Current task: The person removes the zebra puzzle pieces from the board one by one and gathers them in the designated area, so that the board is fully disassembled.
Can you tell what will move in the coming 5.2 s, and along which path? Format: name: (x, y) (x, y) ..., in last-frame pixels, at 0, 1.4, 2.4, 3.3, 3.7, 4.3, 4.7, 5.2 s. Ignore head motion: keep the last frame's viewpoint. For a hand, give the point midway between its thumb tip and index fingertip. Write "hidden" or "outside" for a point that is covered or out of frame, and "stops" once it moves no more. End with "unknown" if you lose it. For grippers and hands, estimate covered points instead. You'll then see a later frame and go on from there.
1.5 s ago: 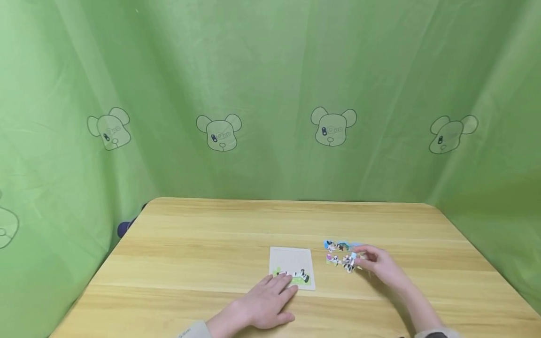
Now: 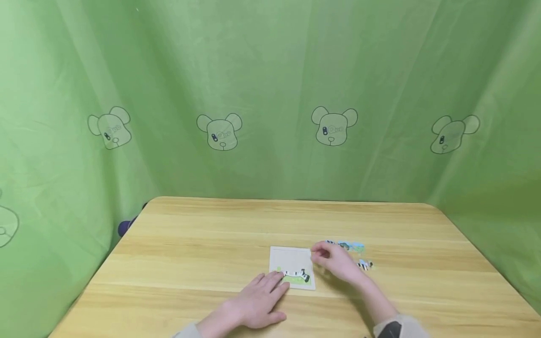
green corner puzzle piece with hoof: (277, 269) (279, 275) (319, 267) (332, 277) stops
left hand: (301, 296) (290, 297) unknown
right hand: (323, 253) (292, 270) (331, 260) (344, 269) (338, 264) (309, 270) (307, 275) (307, 275)

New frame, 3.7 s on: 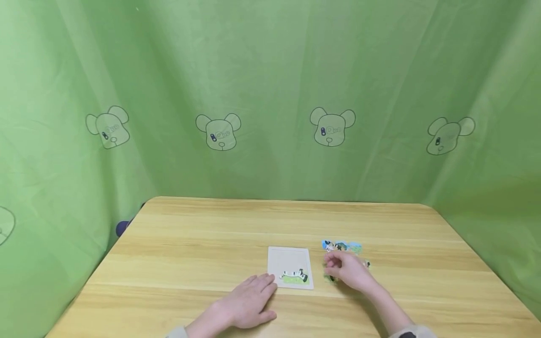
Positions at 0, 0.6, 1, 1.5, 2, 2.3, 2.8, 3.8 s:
green puzzle piece with zebra belly: (290, 277) (290, 277) (288, 277) (288, 276) (292, 274) (304, 267) (342, 267) (349, 278)
right hand: (336, 264) (307, 269) (305, 275) (305, 275) (309, 269) (321, 263) (356, 264) (365, 272)

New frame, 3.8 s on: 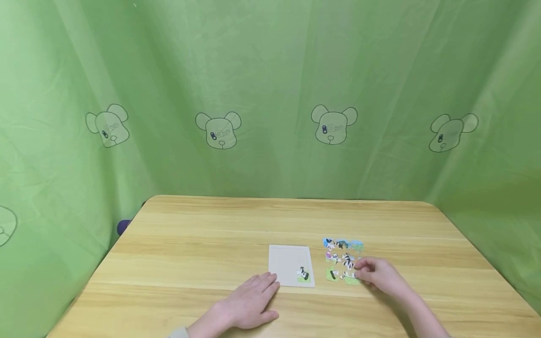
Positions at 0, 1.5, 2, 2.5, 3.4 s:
green corner puzzle piece with zebra leg: (303, 274) (302, 275) (303, 274) (308, 271) (373, 278)
right hand: (367, 270) (313, 270) (314, 272) (322, 264) (380, 269)

